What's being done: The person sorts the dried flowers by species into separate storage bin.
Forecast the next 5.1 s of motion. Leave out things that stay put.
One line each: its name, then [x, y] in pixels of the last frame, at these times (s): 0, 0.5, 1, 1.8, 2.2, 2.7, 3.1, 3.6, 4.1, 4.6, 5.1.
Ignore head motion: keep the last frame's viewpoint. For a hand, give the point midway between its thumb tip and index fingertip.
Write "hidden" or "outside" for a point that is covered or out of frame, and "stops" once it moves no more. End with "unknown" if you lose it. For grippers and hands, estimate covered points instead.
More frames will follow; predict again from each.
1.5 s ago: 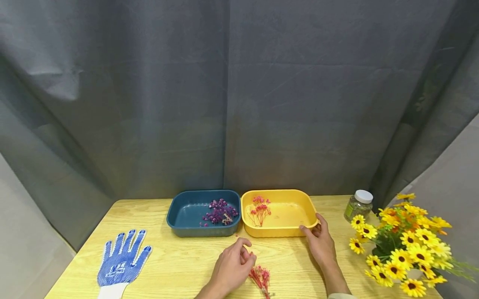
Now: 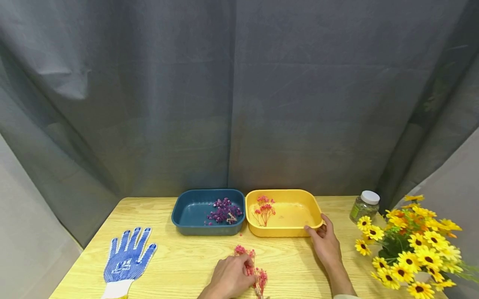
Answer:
long pink dried flower sprig: [249, 259] [250, 258] [248, 256] [249, 243] [246, 237] [248, 228] [256, 217] [261, 205] [264, 201] [274, 206] [295, 219]
left hand: [261, 270] [259, 267] [254, 265] [253, 254] [253, 251] [255, 237] [262, 223] [266, 210] [269, 204] [270, 201] [271, 215]

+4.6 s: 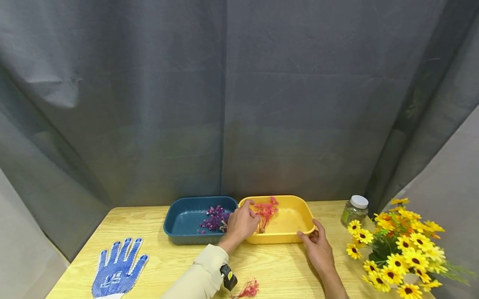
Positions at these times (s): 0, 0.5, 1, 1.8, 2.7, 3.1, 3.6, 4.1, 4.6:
long pink dried flower sprig: [267, 212] [288, 225] stops
short pink dried flower sprig: [250, 290] [250, 290] [250, 290] [250, 290] [249, 282] [251, 272] [256, 258] [262, 239] [265, 222]
left hand: [263, 207] [264, 220] [261, 240] [255, 273] [250, 280] [253, 273] [258, 256] [264, 238] [267, 224]

